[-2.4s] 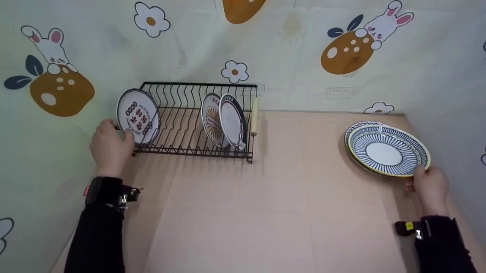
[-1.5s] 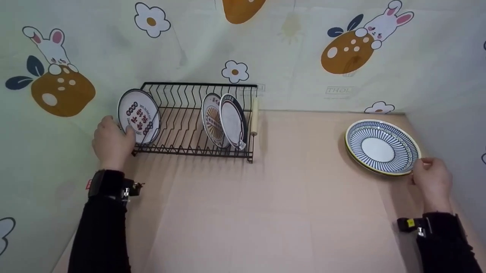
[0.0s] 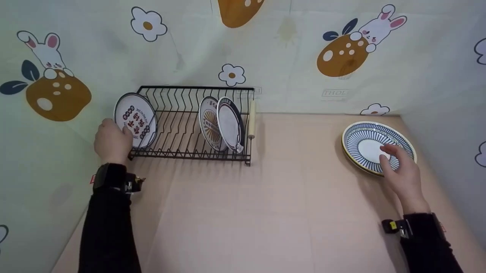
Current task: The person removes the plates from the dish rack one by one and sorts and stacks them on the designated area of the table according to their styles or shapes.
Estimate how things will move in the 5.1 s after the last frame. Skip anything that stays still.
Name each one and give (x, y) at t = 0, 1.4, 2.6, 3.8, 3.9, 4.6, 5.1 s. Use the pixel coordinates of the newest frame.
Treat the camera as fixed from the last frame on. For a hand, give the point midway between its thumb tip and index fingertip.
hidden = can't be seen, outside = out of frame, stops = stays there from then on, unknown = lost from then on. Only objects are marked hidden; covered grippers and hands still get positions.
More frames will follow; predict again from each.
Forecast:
white plate with red characters: (136, 121) (136, 122) (131, 112) (151, 78) (155, 77) (175, 79) (199, 86)
left hand: (115, 130) (115, 133) (112, 126) (126, 105) (130, 105) (151, 108) (173, 114)
right hand: (380, 152) (348, 151) (327, 148) (314, 144) stops

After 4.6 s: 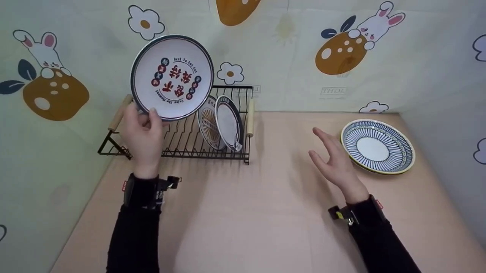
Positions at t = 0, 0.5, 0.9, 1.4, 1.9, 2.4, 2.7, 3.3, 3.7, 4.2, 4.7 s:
white plate with red characters: (172, 77) (197, 84) (217, 93) (244, 106) (266, 121) (277, 130) (282, 133) (288, 133) (299, 130) (306, 130) (308, 132)
left hand: (148, 107) (171, 112) (189, 119) (214, 128) (233, 140) (244, 146) (247, 148) (252, 150) (243, 146) (223, 137) (209, 132)
right hand: (309, 142) (310, 141) (310, 139) (309, 139) (309, 139) (308, 142) (309, 145) (315, 145) (324, 143) (329, 144) (331, 145)

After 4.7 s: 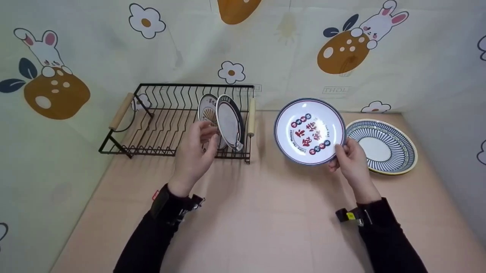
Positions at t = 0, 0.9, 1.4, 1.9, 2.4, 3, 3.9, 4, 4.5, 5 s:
white plate with red characters: (310, 132) (307, 138) (307, 141) (305, 144) (303, 146) stops
left hand: (210, 132) (197, 127) (195, 123) (194, 122) (193, 122) (195, 120) stops
right hand: (333, 145) (330, 150) (328, 151) (326, 155) (323, 156) (322, 158) (323, 158) (326, 156) (328, 149) (326, 146)

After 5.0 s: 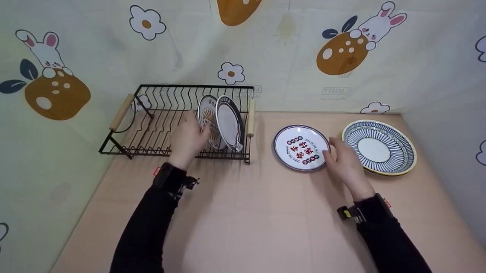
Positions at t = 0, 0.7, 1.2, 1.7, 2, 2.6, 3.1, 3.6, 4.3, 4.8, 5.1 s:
white plate with yellow sunburst: (210, 123) (210, 123) (210, 123) (210, 123) (209, 123) (209, 122) (211, 121) (204, 109) (196, 91) (211, 94) (222, 102)
left hand: (197, 120) (199, 127) (201, 126) (200, 128) (200, 129) (199, 129) (201, 126) (193, 117) (182, 106) (191, 112) (201, 118)
right hand: (325, 146) (318, 148) (312, 151) (305, 153) (301, 154) (292, 154) (289, 154) (286, 154) (291, 150) (294, 146) (295, 146)

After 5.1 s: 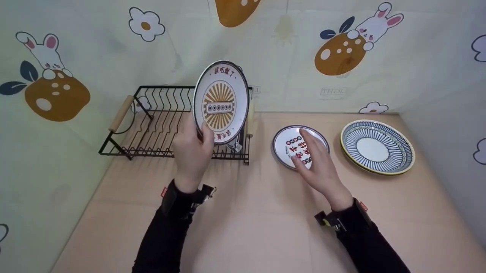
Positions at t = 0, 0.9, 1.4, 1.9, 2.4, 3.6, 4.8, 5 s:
white plate with yellow sunburst: (221, 102) (255, 125) (267, 131) (272, 132) (276, 134) (298, 139) (304, 144) (304, 147)
left hand: (200, 118) (230, 138) (240, 143) (244, 145) (249, 146) (235, 141) (217, 127) (215, 125)
right hand: (294, 146) (295, 144) (296, 142) (300, 142) (306, 143) (327, 146) (332, 150) (331, 151)

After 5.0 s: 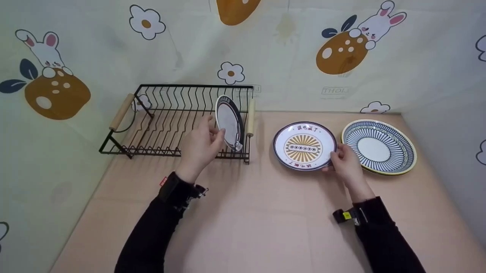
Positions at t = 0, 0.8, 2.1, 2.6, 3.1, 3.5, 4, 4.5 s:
right hand: (332, 151) (332, 155) (323, 151) (318, 151) (311, 151) (305, 152) (296, 151) (292, 150)

